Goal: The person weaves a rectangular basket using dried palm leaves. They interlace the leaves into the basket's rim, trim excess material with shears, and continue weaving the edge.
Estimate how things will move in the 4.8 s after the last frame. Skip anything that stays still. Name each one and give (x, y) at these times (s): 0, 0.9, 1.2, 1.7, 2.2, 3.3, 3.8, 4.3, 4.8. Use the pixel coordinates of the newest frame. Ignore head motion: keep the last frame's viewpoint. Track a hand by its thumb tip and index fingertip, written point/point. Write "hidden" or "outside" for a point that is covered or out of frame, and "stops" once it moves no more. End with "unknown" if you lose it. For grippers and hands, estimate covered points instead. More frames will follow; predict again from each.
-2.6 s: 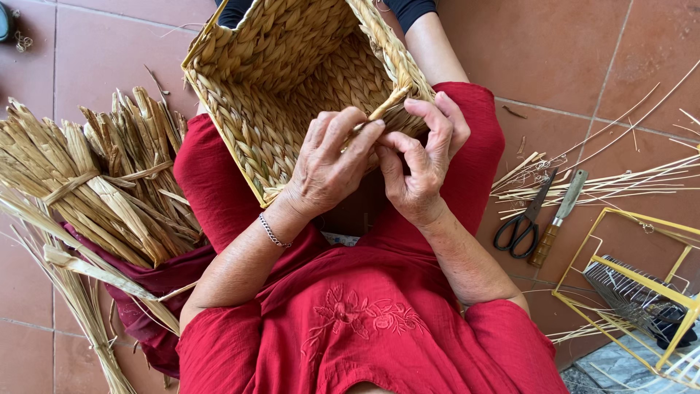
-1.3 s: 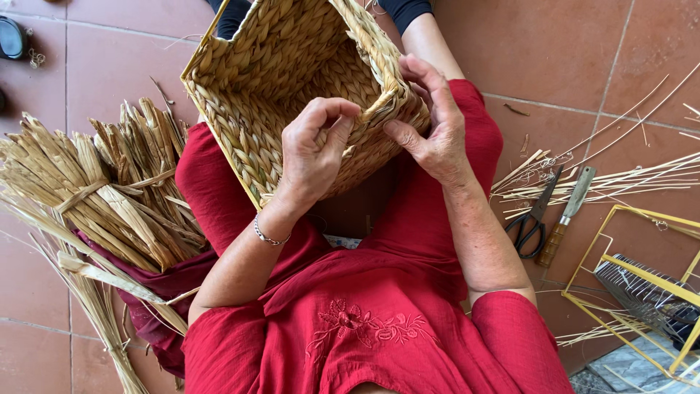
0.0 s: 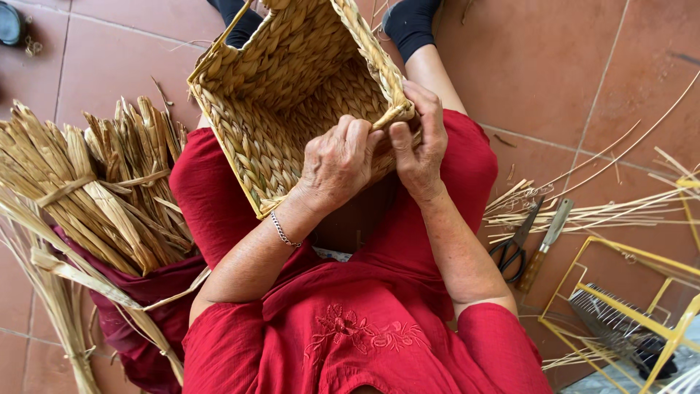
woven rectangular basket: (297, 93) (316, 105) (315, 99) (333, 101) (329, 104) (310, 113) stops
black-handled shears: (517, 241) (517, 241) (517, 241) (517, 241) (520, 236) (479, 193) (474, 187) (475, 191) (471, 174)
left hand: (380, 133)/(367, 134) (424, 150)/(410, 151) (421, 148)/(407, 147) (399, 156)/(391, 159) (387, 176)/(391, 153) (412, 114)/(410, 121) (412, 118)/(410, 131) (404, 121)/(403, 126) (405, 96)/(402, 101)
right hand: (395, 124)/(406, 91) (445, 131)/(444, 117) (441, 125)/(441, 111) (524, 202)/(520, 201) (495, 253)/(517, 241) (527, 209)/(464, 205) (514, 190)/(459, 200) (486, 202)/(466, 205) (512, 188)/(456, 185)

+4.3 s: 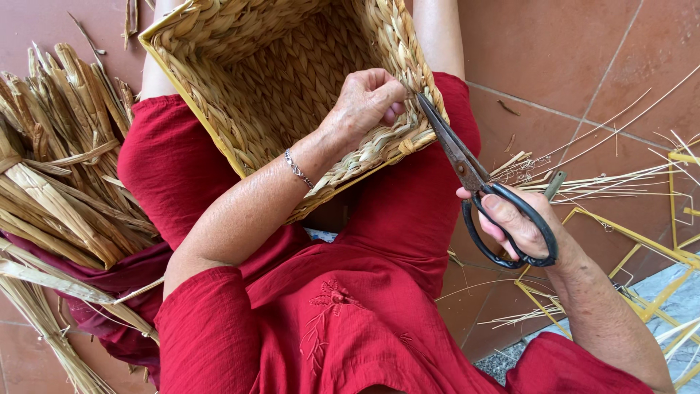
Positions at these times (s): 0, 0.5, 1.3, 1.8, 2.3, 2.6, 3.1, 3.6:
woven rectangular basket: (290, 82) (291, 79) (290, 75) (304, 99) (318, 104) stops
black-handled shears: (481, 186) (483, 174) (454, 166) (457, 158) (531, 150) (525, 150) hidden hidden
long dried leaf strip: (71, 287) (71, 287) (71, 287) (71, 287) (71, 287) (71, 287) (21, 274) (55, 292)
left hand: (403, 90)/(401, 96) (405, 60)/(401, 64) (404, 69)/(399, 75) (396, 62)/(394, 71) unknown
right hand: (492, 197)/(466, 191) (528, 193)/(459, 173) (460, 175)/(441, 171) (476, 160)/(437, 161) (553, 178)/(515, 152) (515, 139)/(515, 139) (451, 130)/(456, 119) (447, 122)/(452, 112)

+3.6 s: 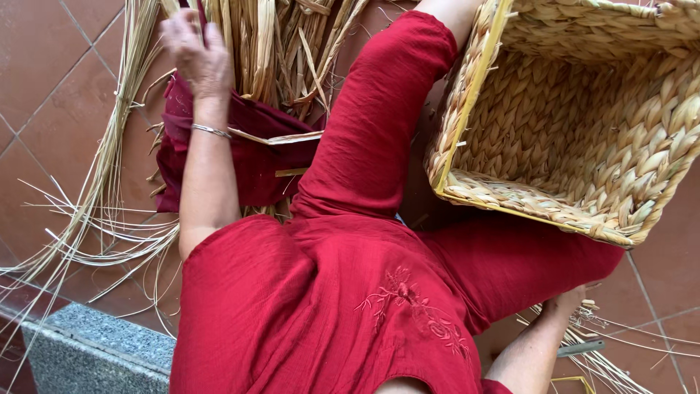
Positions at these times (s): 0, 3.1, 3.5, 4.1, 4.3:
black-handled shears: hidden (596, 289) (596, 289) (596, 289) (588, 275)
long dried leaf strip: (195, 77) (575, 300) (575, 277) (574, 233) (550, 232)
left hand: outside (432, 207)/(421, 213) (428, 135)/(465, 115) (651, 212)/(641, 232) (650, 217)/(650, 219)

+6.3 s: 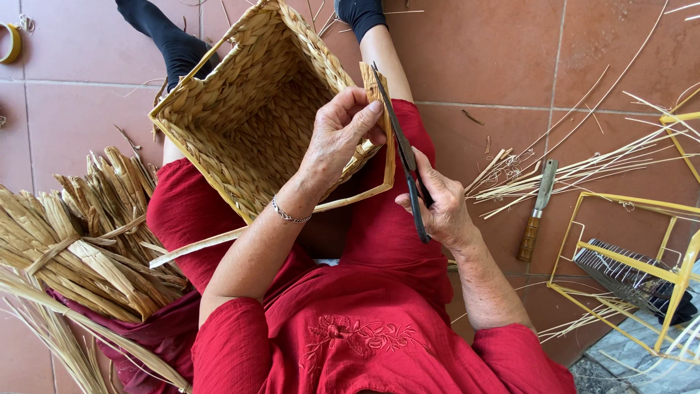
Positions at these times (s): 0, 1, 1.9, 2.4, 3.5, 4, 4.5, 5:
black-handled shears: (407, 159) (433, 166) (475, 123) (458, 150) stops
long dried leaf strip: (339, 202) (253, 215) (247, 214) (255, 208) (446, 161) (466, 200) (456, 196) (452, 196)
left hand: (374, 104)/(380, 105) (364, 114)/(372, 111) (357, 118)/(364, 90) (345, 121)/(346, 125) (254, 167)/(249, 163) (370, 200)/(361, 194) (333, 176)/(329, 157) (343, 183)/(344, 170)
right hand: (392, 197)/(415, 147) (462, 207)/(431, 151) (452, 133)/(473, 111) (445, 153)/(459, 141) (645, 123)/(641, 130) (400, 206)/(402, 186) (389, 208)/(385, 200) (398, 219)/(390, 214)

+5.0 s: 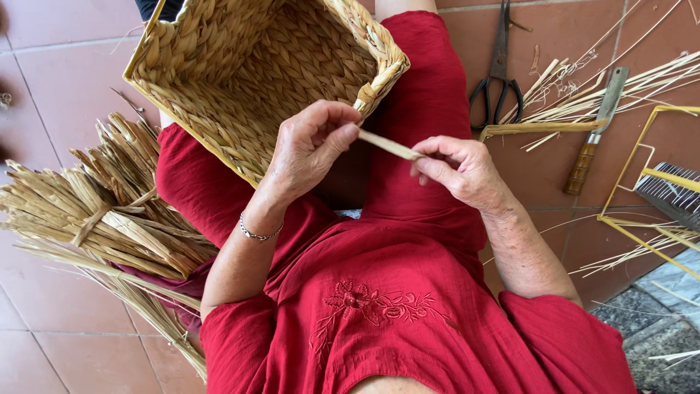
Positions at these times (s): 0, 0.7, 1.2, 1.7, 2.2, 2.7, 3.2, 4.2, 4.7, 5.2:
woven rectangular basket: (262, 68) (262, 68) (264, 64) (264, 61) (265, 61) (263, 67) (261, 71) (262, 70) (259, 71) (241, 53)
long dried leaf strip: (487, 134) (491, 136) (488, 141) (492, 144) (492, 144) (490, 146) (489, 145) (488, 153) (423, 212) (360, 132)
left hand: (355, 131)/(354, 115) (367, 115)/(368, 94) (358, 99)/(356, 91) (363, 103)/(364, 93) (365, 103)/(366, 91) (362, 95)/(363, 92) (347, 74)/(348, 80) (368, 112)/(365, 106) (366, 121)/(356, 107) (314, 46)/(340, 62)
right hand: (422, 165)/(413, 159) (384, 137)/(380, 133) (383, 115)/(380, 116) (372, 106)/(374, 109) (368, 101)/(376, 111) (374, 104)/(376, 109) (371, 99)/(377, 107) (395, 152)/(407, 151) (346, 221)/(349, 202) (355, 37)/outside

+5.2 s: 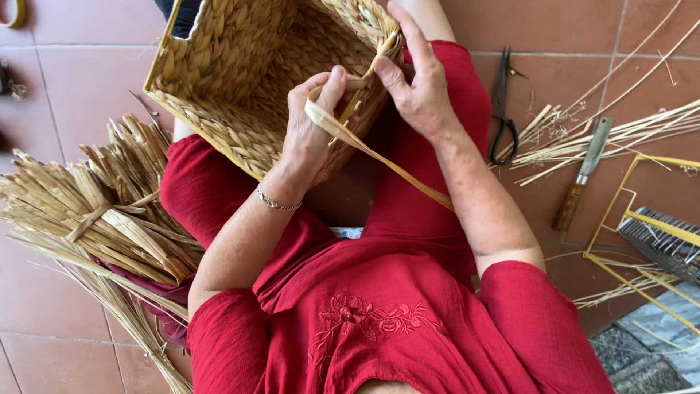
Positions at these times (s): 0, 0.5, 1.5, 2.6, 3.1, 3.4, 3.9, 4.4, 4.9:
woven rectangular basket: (271, 71) (298, 74) (281, 75) (295, 70) (283, 76) (281, 75) stops
long dried leaf strip: (372, 153) (225, 62) (185, 101) (210, 73) (176, 61) (159, 115) (236, 10) (284, 22) (289, 23)
left hand: (338, 72)/(359, 88) (145, 7)/(193, 38) outside (201, 61)/(202, 63) (2, 1)/outside outside/(3, 1) (332, 59)/(338, 59) (366, 85)/(353, 74) (372, 93)/(367, 87)
right hand: (377, 68)/(396, 12) (378, 83)/(403, 16) (381, 90)/(415, 34) (373, 91)/(375, 88) (355, 105)/(356, 82) (341, 119)/(342, 107) (358, 54)/(364, 24) (414, 81)/(417, 74) (384, 102)/(406, 77)

